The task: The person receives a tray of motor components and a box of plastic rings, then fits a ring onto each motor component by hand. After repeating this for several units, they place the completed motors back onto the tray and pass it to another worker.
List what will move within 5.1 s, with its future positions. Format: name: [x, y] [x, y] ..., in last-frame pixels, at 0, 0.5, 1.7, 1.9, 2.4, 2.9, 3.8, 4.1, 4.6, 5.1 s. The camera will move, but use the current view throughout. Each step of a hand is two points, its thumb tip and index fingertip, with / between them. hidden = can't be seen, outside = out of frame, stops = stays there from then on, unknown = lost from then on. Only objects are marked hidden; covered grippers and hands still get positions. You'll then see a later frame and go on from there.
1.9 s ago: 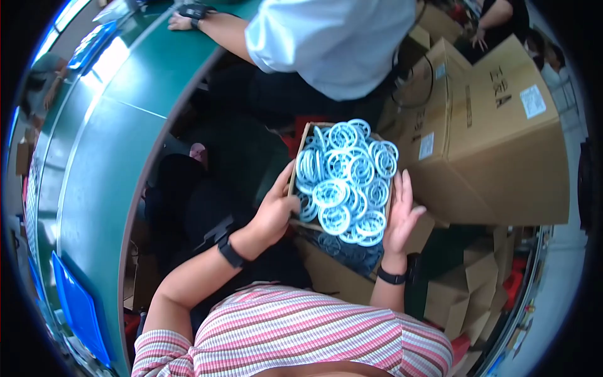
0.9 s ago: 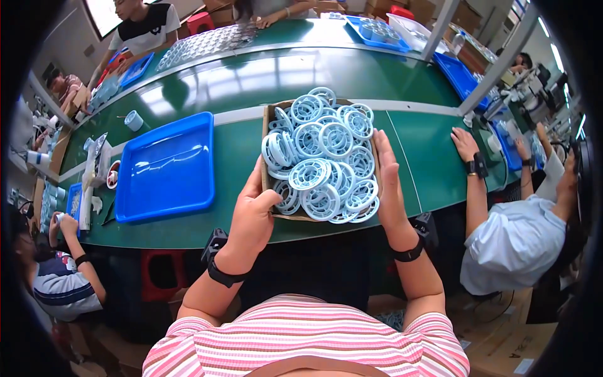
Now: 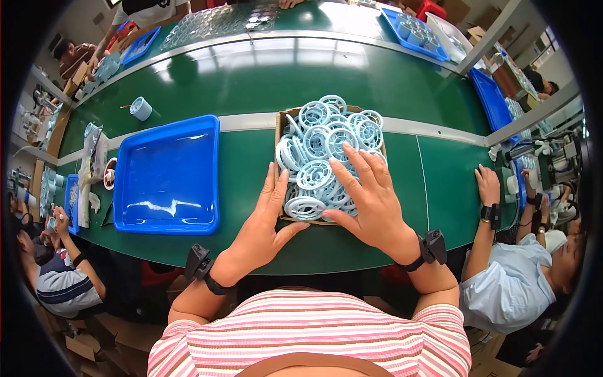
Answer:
cardboard box of plastic rings: [330, 162] [329, 158] [321, 149] [322, 147] [323, 138] [319, 143] [311, 149] [323, 157] [316, 156] [320, 165]
left hand: [304, 230]/[285, 170] [297, 202]/[273, 162] [230, 311]/[242, 310] [233, 312]/[247, 311] [239, 305]/[252, 306] [246, 295]/[236, 292] [217, 211]/[198, 215] [294, 202]/[259, 157] [255, 180]/[257, 165] [266, 200]/[260, 174]
right hand: [325, 214]/[335, 160] [369, 168]/[382, 126] [374, 142]/[359, 126] [376, 142]/[358, 126] [376, 133]/[361, 122] [381, 132]/[357, 123] [381, 133]/[366, 120] [383, 143]/[361, 122] [423, 67]/[421, 74] [412, 45]/[410, 48]

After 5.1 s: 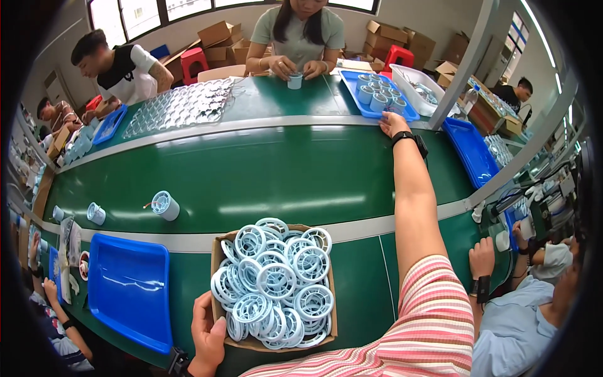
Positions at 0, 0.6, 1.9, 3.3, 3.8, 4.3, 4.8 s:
blue plastic tray: [129, 290] [129, 290] [129, 290] [318, 124] [360, 106] stops
blue tray of motors: [379, 95] [382, 98] [412, 204] [411, 257] [409, 256] [410, 251] [414, 236]
light blue cylindrical motor: hidden hidden hidden [393, 264] [393, 266] [395, 255] [397, 241]
light blue cylindrical motor: hidden hidden hidden [410, 245] [410, 246] [410, 238] [413, 226]
light blue cylindrical motor: hidden hidden hidden [410, 275] [410, 280] [413, 262] [415, 244]
light blue cylindrical motor: hidden hidden hidden [427, 258] [427, 259] [428, 246] [431, 231]
light blue cylindrical motor: hidden hidden hidden [442, 271] [443, 271] [444, 256] [445, 239]
left hand: [223, 320]/[216, 293] [235, 327]/[219, 295] [136, 329]/[131, 333] [270, 107]/[273, 112] [288, 97]/[277, 103] [245, 132]/[264, 150] [173, 351]/[198, 366]
right hand: [383, 110]/[382, 114] [383, 109]/[382, 113] [430, 247]/[429, 248] [416, 312]/[413, 307] [417, 313]/[412, 308] [425, 290]/[425, 284] [429, 270]/[424, 267]

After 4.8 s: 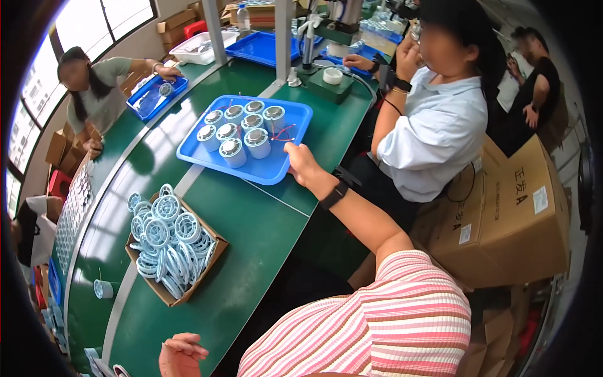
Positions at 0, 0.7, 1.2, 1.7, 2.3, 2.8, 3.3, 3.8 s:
cardboard box of plastic rings: [174, 247] [174, 247] [174, 247] [174, 247] [174, 247] [168, 246] [155, 240] [151, 258]
blue tray of motors: [245, 139] [221, 134] [152, 311] [174, 352] [147, 329] stops
light blue cylindrical motor: [232, 152] [228, 142] [167, 332] [188, 371] [151, 346] [159, 338] [155, 343] [204, 317]
light blue cylindrical motor: [228, 133] [203, 120] [122, 322] [163, 369] [141, 345] stops
light blue cylindrical motor: [257, 142] [266, 117] [168, 273] [181, 341] [146, 316] stops
light blue cylindrical motor: [253, 123] [239, 96] [123, 266] [156, 341] [131, 324] stops
light blue cylindrical motor: [274, 118] [267, 78] [126, 220] [148, 318] [125, 300] stops
left hand: [165, 349]/[190, 347] [174, 341]/[185, 334] outside outside [161, 358]/[138, 350] [173, 351]/[151, 330] [171, 355]/[142, 338] [224, 321]/[195, 305]
right hand: [281, 146]/[276, 149] [304, 121]/[300, 125] [175, 268]/[171, 265] [214, 338]/[214, 332] [207, 318]/[196, 305] [219, 261]/[209, 257] [201, 254]/[196, 248] [149, 245]/[144, 239]

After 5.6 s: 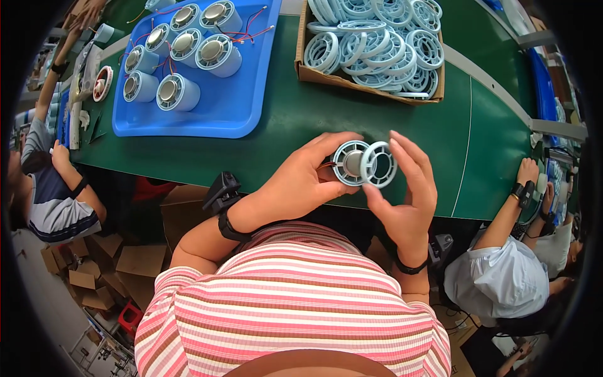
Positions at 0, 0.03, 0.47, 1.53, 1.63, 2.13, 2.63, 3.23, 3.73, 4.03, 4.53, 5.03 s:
light blue cylindrical motor: [351, 163] [352, 163] [356, 162] [368, 162] [418, 152] [486, 151] [486, 151] [486, 151] hidden hidden hidden hidden
light blue cylindrical motor: [177, 93] [177, 93] [177, 93] [177, 93] [177, 93] [182, 95] [313, 158] [324, 170] [333, 169] [346, 169] stops
light blue plastic ring: [379, 165] [372, 166] [357, 162] [369, 159] [420, 149] [489, 149] [489, 149] hidden hidden hidden hidden hidden
light blue plastic ring: hidden hidden hidden hidden hidden hidden hidden [382, 124] [379, 151] [360, 174] [346, 169] [333, 172]
left hand: [347, 189]/[358, 139] [348, 187]/[359, 138] [350, 185]/[363, 135] [329, 155]/[324, 120] [260, 106]/[245, 73] [198, 106]/[180, 69] [317, 175]/[325, 133] [315, 189]/[325, 139] [335, 197]/[344, 145] [344, 196]/[357, 148] [336, 189]/[351, 143] [323, 170]/[335, 149]
right hand: [369, 178]/[390, 137] [364, 181]/[386, 138] [349, 181]/[377, 126] [365, 165]/[370, 134] [407, 154]/[423, 128] [442, 143]/[451, 128] [426, 88]/[425, 65] [406, 121]/[408, 92] [373, 167]/[384, 137] [351, 196]/[379, 139] [340, 191]/[357, 145] [324, 193]/[345, 152]

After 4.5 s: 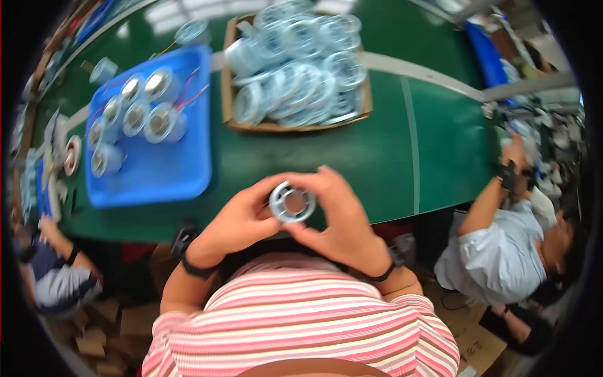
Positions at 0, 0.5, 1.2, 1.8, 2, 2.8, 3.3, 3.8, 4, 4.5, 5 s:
light blue cylindrical motor: [291, 202] [288, 206] [280, 203] [356, 163] [371, 158] [438, 137] hidden hidden hidden hidden hidden
light blue cylindrical motor: [165, 123] [165, 123] [165, 123] [165, 123] [165, 125] [257, 209] [273, 208] [273, 204] [278, 204] [287, 207] [287, 209]
light blue plastic ring: [292, 202] [280, 208] [275, 205] [361, 162] hidden hidden hidden hidden hidden hidden hidden
light blue plastic ring: hidden hidden hidden hidden hidden [310, 171] [308, 178] [310, 182] [305, 196] [289, 206] [288, 208]
left hand: [288, 221]/[294, 177] [270, 208]/[281, 185] [275, 209]/[286, 179] [175, 148]/[175, 125] [160, 141]/[166, 111] [248, 227]/[250, 194] [278, 230]/[274, 181] [280, 226]/[281, 181] [287, 228]/[288, 186] [295, 227]/[299, 184] [295, 225]/[300, 186]
right hand: [292, 223]/[292, 180] [277, 228]/[283, 189] [275, 229]/[271, 188] [350, 174]/[355, 145] [376, 137]/[383, 113] [319, 198]/[315, 183] [301, 199]/[316, 154] [305, 195]/[326, 155] [303, 211]/[332, 153] [294, 226]/[289, 173] [294, 227]/[285, 183]

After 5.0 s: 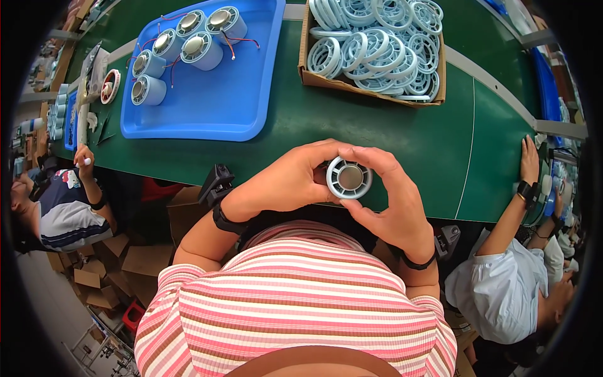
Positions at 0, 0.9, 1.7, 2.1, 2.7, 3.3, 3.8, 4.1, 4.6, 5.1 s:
light blue cylindrical motor: [349, 177] [392, 173] [497, 155] [497, 155] hidden hidden hidden hidden hidden hidden
light blue cylindrical motor: [202, 51] [202, 51] [270, 124] [323, 159] [330, 164] [350, 169] [353, 171] [352, 170] [471, 148] [489, 148]
light blue cylindrical motor: [226, 24] [226, 24] [226, 24] [226, 24] [226, 24] [226, 24] [226, 24] [226, 24] [228, 22] [263, 108]
light blue plastic ring: [350, 177] [395, 175] [504, 156] hidden hidden hidden hidden hidden hidden hidden
light blue plastic ring: hidden hidden hidden [421, 54] [377, 159] [352, 170] [354, 171] [353, 170] [473, 148] [497, 149]
light blue plastic ring: hidden hidden hidden hidden [396, 56] [396, 56] [396, 56] [396, 56] [396, 56] [398, 114]
left hand: [347, 196]/[360, 157] [263, 89]/[265, 67] [272, 136]/[253, 84] [323, 177]/[333, 134] [334, 188]/[338, 140] [347, 188]/[361, 144] [349, 178]/[360, 147] [345, 173]/[357, 147] [244, 30]/[235, 7] [276, 130]/[284, 83]
right hand: [347, 198]/[354, 150] [388, 188]/[391, 157] [382, 67]/[383, 48] [407, 83]/[419, 72] [374, 176]/[390, 143] [347, 188]/[372, 133] [350, 193]/[368, 147] [350, 187]/[367, 144] [448, 131]/[461, 110] [391, 142]/[401, 127]

